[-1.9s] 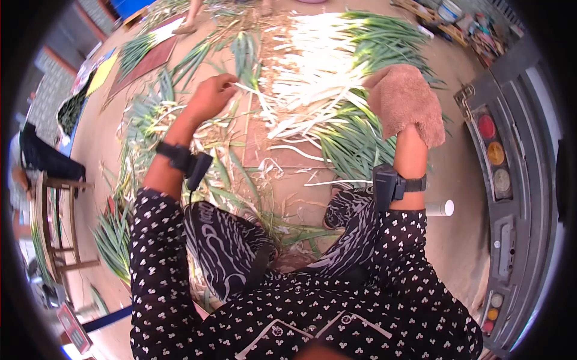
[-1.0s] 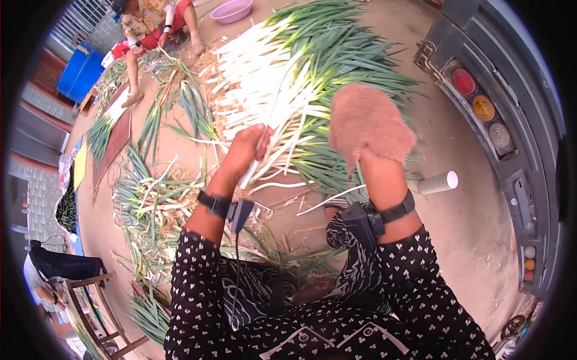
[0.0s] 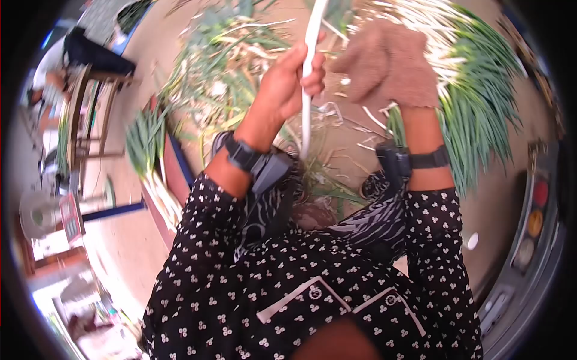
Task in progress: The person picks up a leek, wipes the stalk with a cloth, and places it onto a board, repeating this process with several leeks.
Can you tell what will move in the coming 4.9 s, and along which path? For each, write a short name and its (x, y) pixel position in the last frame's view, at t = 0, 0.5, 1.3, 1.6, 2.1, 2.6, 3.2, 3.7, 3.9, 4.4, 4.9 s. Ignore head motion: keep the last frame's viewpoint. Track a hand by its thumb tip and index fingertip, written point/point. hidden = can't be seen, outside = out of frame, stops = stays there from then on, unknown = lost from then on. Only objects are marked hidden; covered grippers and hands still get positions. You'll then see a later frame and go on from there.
pinkish-brown cloth: (389, 65) (387, 92) (348, 125) (348, 127) (418, 107) (479, 120) (480, 122) (449, 91) (412, 73) (345, 86) (336, 86)
slender leek: (320, 7) (97, 129) (141, 189) (146, 195) hidden hidden hidden hidden hidden hidden hidden
slender leek with curved tip: hidden hidden hidden hidden hidden hidden (440, 74) (451, 57) (422, 33) (316, 39) (315, 54)
left hand: (301, 44)/(323, 38) (115, 147)/(115, 139) (149, 205)/(141, 202) (166, 214)/(158, 209) (179, 117)/(179, 112) (394, 46)/(394, 37) (425, 64)/(417, 57) (424, 63)/(419, 70) (392, 65)/(389, 72) outside (308, 5)/(310, 12)
right hand: (401, 62)/(405, 42) (380, 61)/(372, 67) (343, 92)/(335, 98) (345, 92)/(334, 96) (408, 92)/(420, 94) (461, 99)/(463, 101) (476, 106)/(484, 103) (445, 86)/(459, 77) (403, 67)/(415, 50) (327, 87)/(321, 69) (320, 99)/(324, 65)

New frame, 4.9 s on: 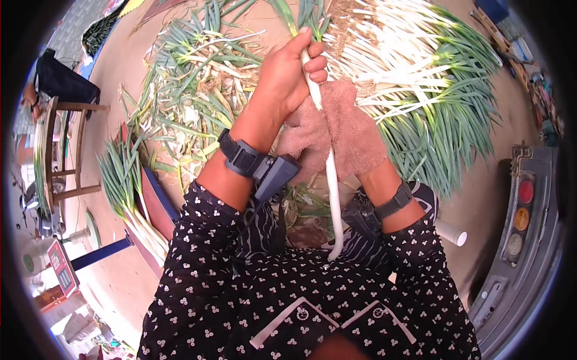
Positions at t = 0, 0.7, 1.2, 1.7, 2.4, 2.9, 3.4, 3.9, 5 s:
pinkish-brown cloth: (338, 130) (334, 138) (340, 136) (345, 136) (351, 148) (349, 161) (330, 149) (352, 166) (354, 162)
slender leek with curved tip: (316, 95) (310, 105) (311, 106) (318, 110) (326, 120) (295, 106) (307, 95) (275, 87) (320, 105)
left hand: (306, 31)/(310, 42) (305, 39)/(301, 49) (316, 47)/(313, 53) (323, 49)/(320, 50) (332, 62)/(330, 64) (273, 23)/(270, 41) (293, 26)/(298, 58) (238, 16)/(254, 36) (293, 30)/(316, 58)
right hand: (320, 145)/(324, 105) (311, 146)/(312, 124) (326, 135)/(326, 119) (325, 133)/(317, 106) (328, 149)/(322, 133) (326, 162)/(326, 149) (308, 118)/(299, 125) (327, 165)/(328, 148) (325, 154)/(323, 141)

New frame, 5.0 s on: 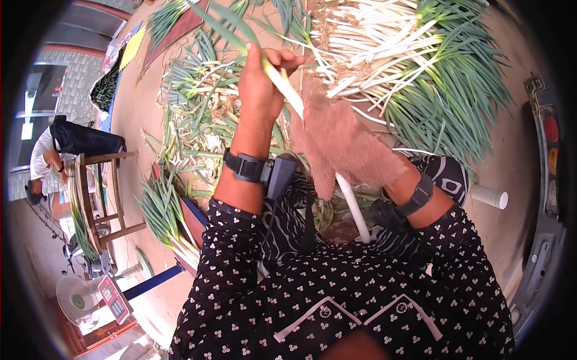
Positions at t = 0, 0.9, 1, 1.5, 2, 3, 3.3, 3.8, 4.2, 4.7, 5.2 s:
pinkish-brown cloth: (343, 144) (338, 155) (339, 158) (332, 134) (334, 134) (348, 117) (367, 104) (360, 101) (339, 122) (336, 111) (338, 113)
slender leek with curved tip: (294, 101) (284, 108) (285, 105) (291, 105) (300, 108) (315, 75) (343, 67) (342, 68) (295, 83) (304, 77) (307, 76)
thin strip of leek skin: hidden hidden hidden hidden hidden (301, 63) (338, 89) (220, 31) hidden hidden hidden
left hand: (249, 45)/(278, 61) (224, 50)/(244, 53) (224, 47)/(245, 42) (253, 43)/(262, 48) (273, 50)/(272, 52) (299, 58)/(298, 64) (332, 96)/(327, 98) (217, 59)/(223, 52) (279, 53)/(278, 67) (288, 66)/(283, 63) (285, 66)/(284, 56)
right hand: (312, 144)/(307, 132) (297, 152)/(303, 142) (296, 160)/(299, 148) (291, 136)/(296, 124) (300, 116)/(299, 114) (322, 109)/(317, 98) (329, 87)/(329, 75) (336, 77)/(323, 77) (305, 111)/(301, 106) (322, 96)/(318, 92) (330, 90)/(321, 86)

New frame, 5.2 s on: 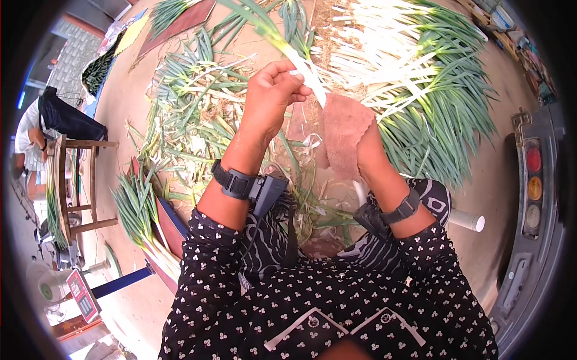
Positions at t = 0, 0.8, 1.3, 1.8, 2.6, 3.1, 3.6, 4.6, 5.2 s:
pinkish-brown cloth: (343, 131) (348, 134) (370, 115) (415, 90) (307, 134) (334, 111) (355, 125) (360, 107) (349, 112)
slender leek with curved tip: (318, 92) (331, 92) (374, 74) (433, 70) (287, 108) (313, 104) (328, 125) (349, 102) (343, 114)
thin strip of leek skin: (303, 76) (311, 88) (346, 152) (256, 196) hidden hidden hidden hidden hidden
left hand: (300, 78)/(299, 67) (291, 68)/(294, 61) (332, 173)/(337, 171) (253, 176)/(253, 171) (282, 85)/(290, 92) (315, 110)/(321, 88) (330, 115)/(324, 81) (326, 112)/(326, 100) (318, 108)/(322, 103)
right hand: (338, 108)/(330, 103) (333, 111)/(325, 105) (361, 83)/(346, 98) (416, 70)/(406, 70) (301, 131)/(296, 131) (324, 99)/(313, 102) (353, 96)/(336, 96) (345, 92)/(343, 87) (337, 112)/(333, 108)

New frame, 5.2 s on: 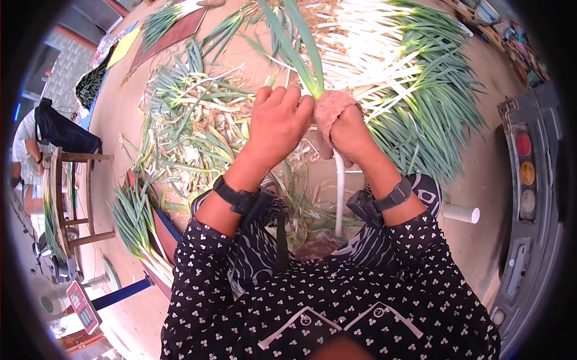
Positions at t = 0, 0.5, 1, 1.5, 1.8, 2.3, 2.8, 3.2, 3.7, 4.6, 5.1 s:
pinkish-brown cloth: (332, 112) (342, 87) (329, 85) (332, 132) (335, 144) (322, 143) (344, 179) (448, 107) (466, 115) (396, 84) (340, 130)
slender leek with curved tip: (326, 115) (341, 93) (111, 134) (139, 270) (136, 271) (144, 262) hidden hidden hidden hidden hidden
thick leek with roots: hidden hidden hidden hidden hidden hidden hidden hidden (386, 80) (388, 36) (296, 104)
left hand: (303, 111)/(305, 105) (309, 125)/(307, 117) (129, 176)/(124, 164) (151, 280)/(148, 279) (144, 279)/(140, 277) (159, 272)/(154, 271) (153, 175)/(153, 167) (327, 54)/(325, 52) (361, 83)/(354, 80) (301, 67)/(294, 68) (249, 69)/(262, 70)
right hand: (321, 114)/(317, 111) (351, 65)/(344, 64) (333, 57)/(319, 57) (329, 98)/(325, 108) (333, 107)/(331, 118) (321, 126)/(316, 120) (322, 184)/(320, 157) (428, 101)/(433, 89) (452, 106)/(455, 101) (381, 78)/(388, 76) (309, 141)/(308, 98)

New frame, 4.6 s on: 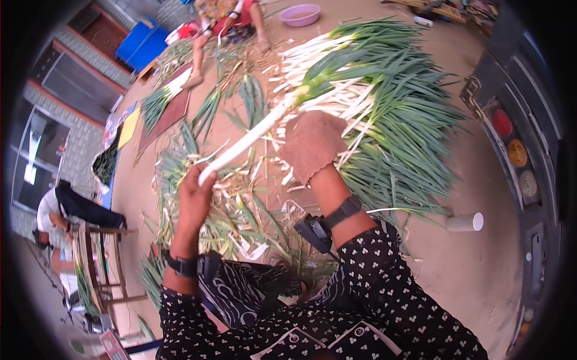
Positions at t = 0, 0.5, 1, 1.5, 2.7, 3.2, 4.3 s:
pinkish-brown cloth: (313, 144) (245, 216) (247, 232) (250, 238) (252, 229) (242, 236) (250, 235)
thick leek with roots: (284, 106) (220, 201) (220, 220) (216, 224) (222, 220) (217, 222) (225, 225)
left hand: (216, 174)/(214, 174) (188, 183)/(202, 176) (191, 183)/(200, 175) (181, 181)/(191, 174) (185, 184)/(193, 176) (173, 185)/(188, 178) (197, 185)/(202, 187)
right hand: (296, 146)/(304, 140) (230, 227)/(216, 200) (231, 240)/(231, 227) (237, 249)/(230, 225) (235, 244)/(230, 230) (233, 249)/(224, 228) (237, 246)/(231, 221)

